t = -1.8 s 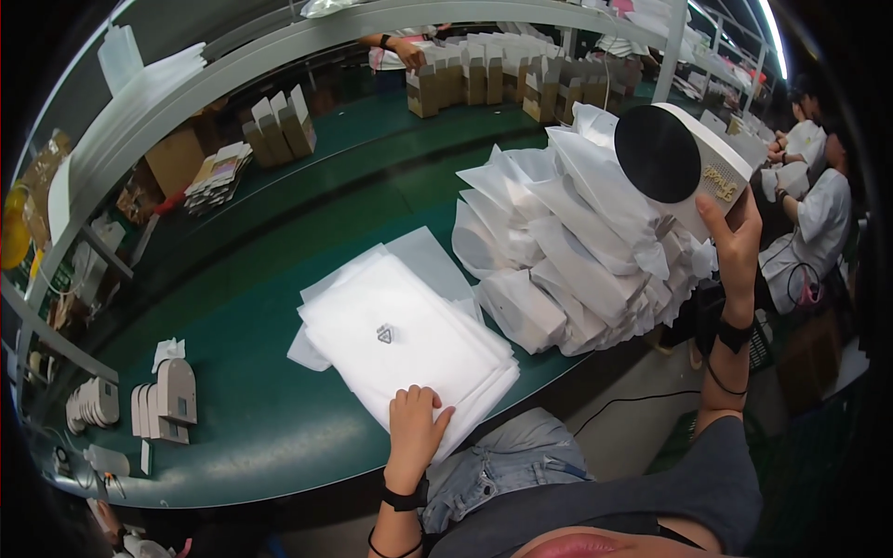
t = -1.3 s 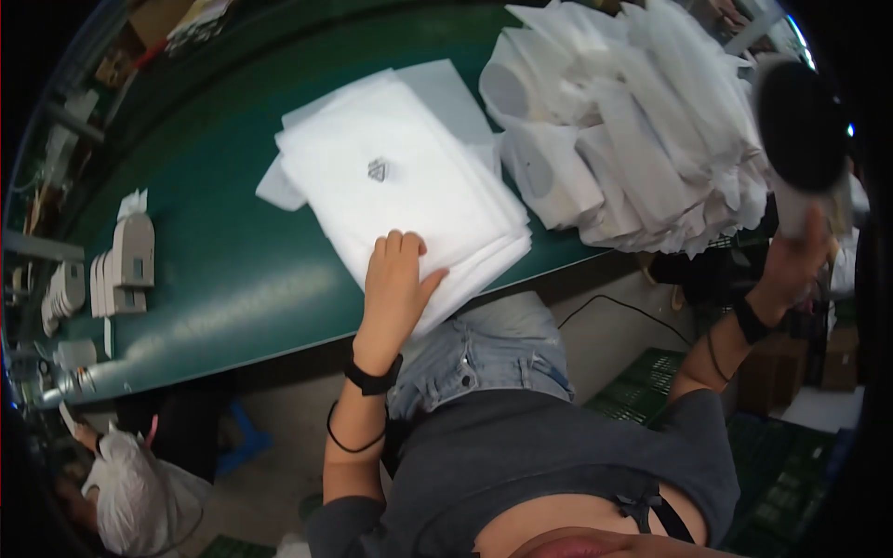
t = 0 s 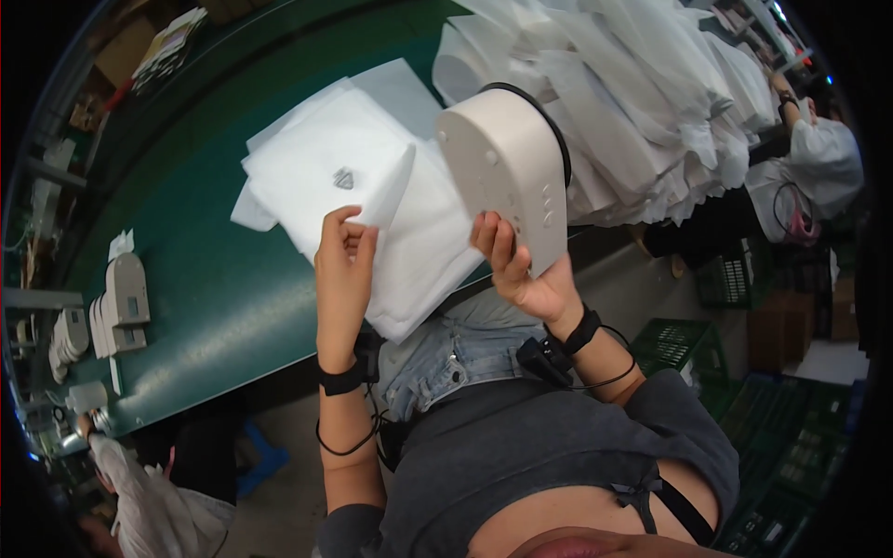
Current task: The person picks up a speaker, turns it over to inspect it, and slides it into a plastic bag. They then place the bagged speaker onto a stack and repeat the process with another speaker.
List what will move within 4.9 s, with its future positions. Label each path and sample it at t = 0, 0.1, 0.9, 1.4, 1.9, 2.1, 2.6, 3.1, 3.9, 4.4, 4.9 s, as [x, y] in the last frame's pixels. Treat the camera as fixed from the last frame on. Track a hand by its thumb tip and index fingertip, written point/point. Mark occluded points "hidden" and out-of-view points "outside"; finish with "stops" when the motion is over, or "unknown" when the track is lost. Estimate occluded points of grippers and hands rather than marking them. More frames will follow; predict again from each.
beige speaker with black disc: [508, 174] [497, 187] [447, 212] [487, 252] [412, 264] [408, 238] [367, 261] [246, 302] [466, 287] [448, 304] [435, 334]
translucent white plastic bag: [363, 195] [350, 195] [350, 212] [360, 235] [360, 261] [369, 243] [373, 266] [227, 307] [490, 279] [449, 310] [430, 336]
left hand: [372, 228]/[371, 231] [363, 222]/[365, 223] [304, 239]/[319, 217] [308, 224]/[324, 227] [368, 239]/[379, 226] [421, 255]/[425, 237] [465, 303]/[465, 291] [104, 282]/[125, 272] [387, 301]/[422, 273] [421, 369]/[419, 334] [415, 392]/[444, 377]
right hand: [536, 207]/[481, 215] [542, 214]/[478, 214] [486, 237]/[463, 210] [541, 248]/[494, 229] [451, 284]/[447, 243] [450, 260]/[443, 234] [377, 280]/[364, 249] [312, 362]/[315, 338] [582, 290]/[584, 247] [492, 196]/[482, 189] [488, 307]/[478, 271]

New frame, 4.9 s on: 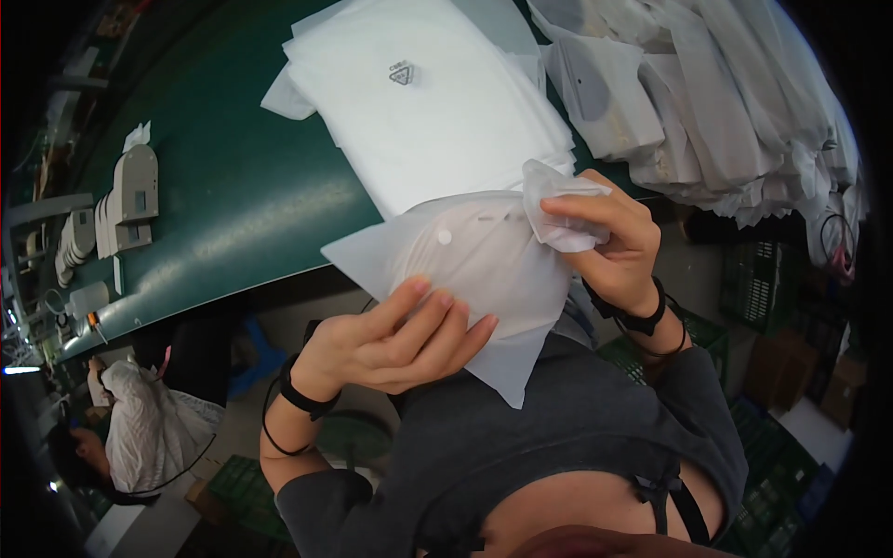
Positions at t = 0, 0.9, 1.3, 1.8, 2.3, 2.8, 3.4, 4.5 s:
beige speaker with black disc: [481, 265] [763, 234] hidden hidden hidden hidden hidden hidden
translucent white plastic bag: [477, 268] [763, 234] hidden hidden hidden hidden hidden hidden
left hand: [444, 328]/[482, 318] [385, 216]/[347, 167] [434, 149]/[436, 116] [464, 116]/[458, 96] [480, 107]/[480, 93] [466, 119]/[468, 100] unknown
right hand: [550, 249]/[551, 206] [738, 266]/[740, 228] [831, 297]/[830, 289] unknown

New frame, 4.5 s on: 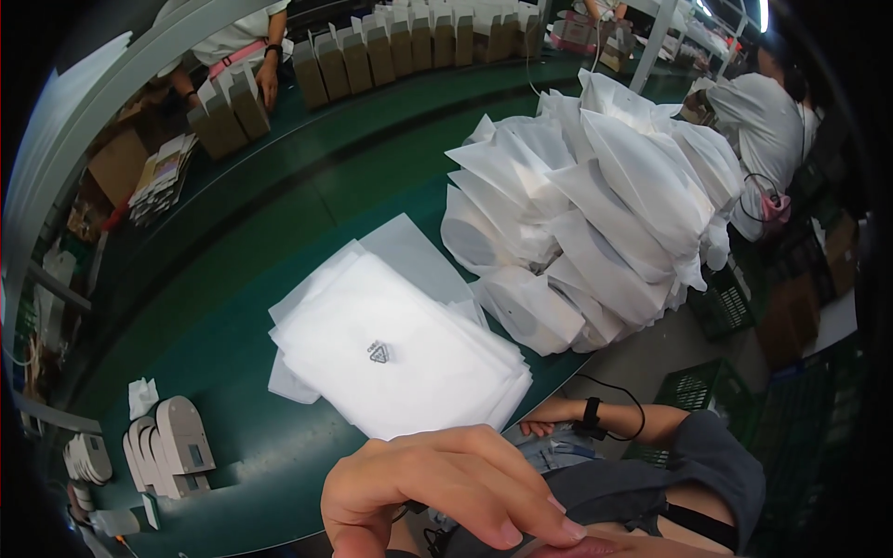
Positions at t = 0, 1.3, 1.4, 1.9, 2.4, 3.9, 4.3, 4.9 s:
left hand: outside/[523, 509] [300, 537]/[508, 490] [300, 534]/[502, 489] [272, 522]/[477, 483] [272, 517]/[478, 483] [307, 551]/[529, 511] [288, 553]/[528, 546] [341, 527]/[554, 490]

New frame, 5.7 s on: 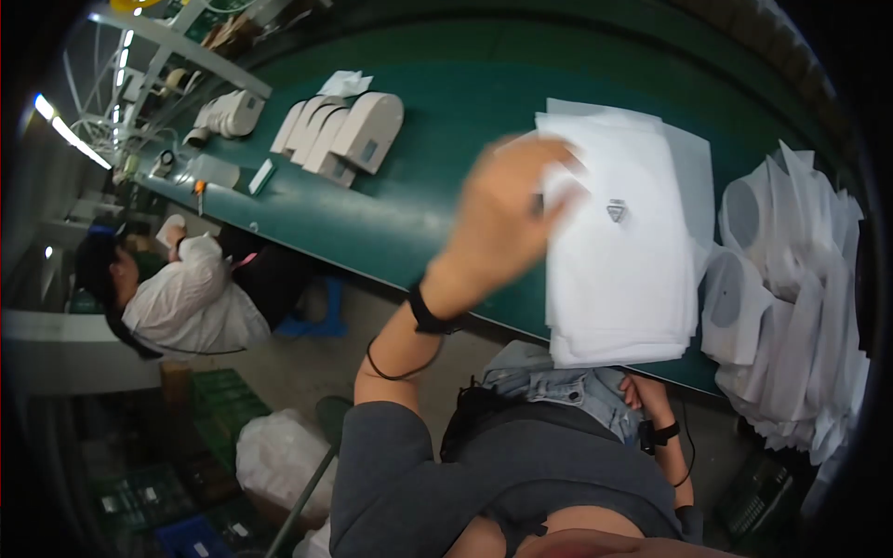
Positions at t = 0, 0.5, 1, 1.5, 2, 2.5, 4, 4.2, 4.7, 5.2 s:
beige speaker with black disc: [368, 133] [389, 138] [605, 294] [590, 316] [541, 341] [565, 334] [582, 326] stops
left hand: [557, 180]/[559, 166] [396, 133]/[365, 107] [563, 264]/[562, 229] [572, 327]/[514, 236] [486, 306]/[487, 241] [464, 307]/[502, 248] [470, 272]/[528, 243] [497, 299]/[530, 254] [505, 306]/[531, 254] [519, 251]/[546, 214]
right hand: [628, 368]/[622, 391] [612, 393]/[615, 400] [603, 376]/[608, 314] [577, 379]/[605, 327] [562, 369]/[602, 335] [633, 371]/[569, 324] [570, 384]/[603, 324] [579, 381]/[597, 319] [573, 382]/[585, 312] [542, 400]/[554, 323]

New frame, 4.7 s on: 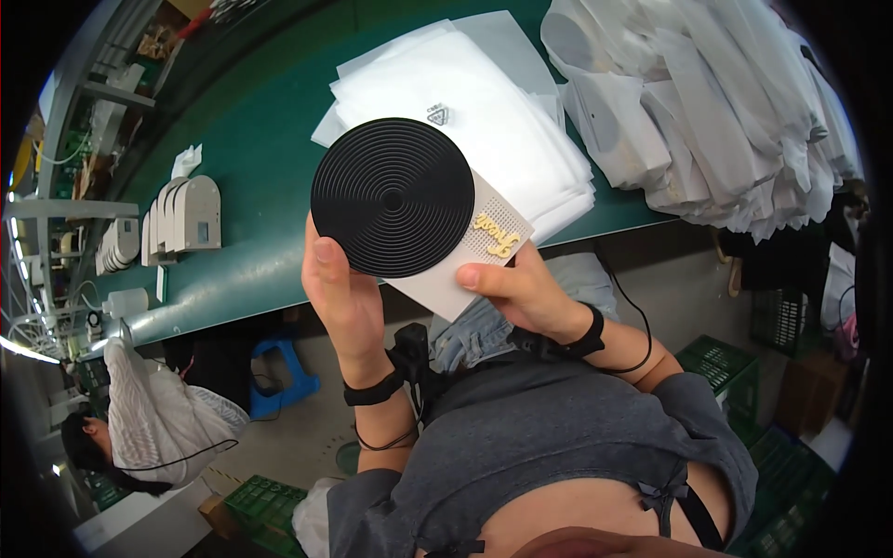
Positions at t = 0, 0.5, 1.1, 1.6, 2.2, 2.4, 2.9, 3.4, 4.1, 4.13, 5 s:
beige speaker with black disc: [416, 213] [399, 204] [615, 111] [829, 260] [646, 144] [538, 167] [545, 135] [566, 158] [607, 197] [603, 196] [535, 180]
translucent white plastic bag: [467, 119] [467, 119] [467, 119] [467, 119] [467, 119] [467, 119] [467, 119] [447, 138] [460, 138] [462, 137] [461, 153]
left hand: [314, 238]/[341, 185] [287, 180]/[321, 141] [430, 201]/[421, 165] [508, 233]/[497, 190] [517, 233]/[514, 194] [514, 230]/[506, 193] [496, 213]/[493, 197] [479, 204]/[478, 203] [475, 164]/[475, 161] [473, 164]/[474, 160] [492, 190]/[494, 183]
right hand: [458, 280]/[443, 211] [430, 315]/[409, 237] [658, 191]/[629, 150] [828, 264]/[819, 196] [684, 218]/[670, 174] [591, 189]/[568, 152] [582, 159]/[556, 140] [613, 182]/[566, 161] [643, 225]/[585, 195] [642, 224]/[585, 191] [590, 208]/[535, 180]

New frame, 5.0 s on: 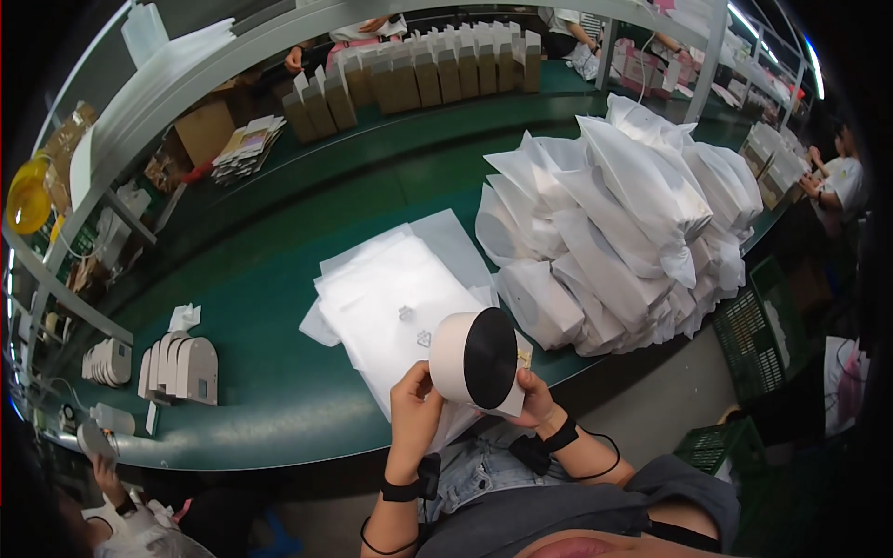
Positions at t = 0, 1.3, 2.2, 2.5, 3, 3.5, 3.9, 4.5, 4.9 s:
beige speaker with black disc: [479, 360] [445, 411] [458, 362] [431, 410] [408, 422] [400, 472] [480, 464] [496, 448] [468, 453]
translucent white plastic bag: [419, 349] [404, 353] [442, 344] [408, 399] [418, 421] [402, 468] [448, 472] [488, 453] [456, 465]
left hand: [445, 374]/[446, 369] [377, 386]/[375, 378] [469, 430]/[478, 423] [472, 442]/[483, 437] [488, 439]/[506, 434] [297, 477]/[308, 505] [470, 455]/[472, 426] [446, 437]/[476, 427] [432, 490]/[436, 442]
right hand: [524, 373]/[480, 359] [488, 405]/[459, 405] [489, 397]/[482, 372] [466, 438]/[464, 397] [448, 435]/[437, 419] [450, 497]/[423, 481] [465, 473]/[470, 461] [557, 420]/[555, 418] [484, 392]/[471, 390]

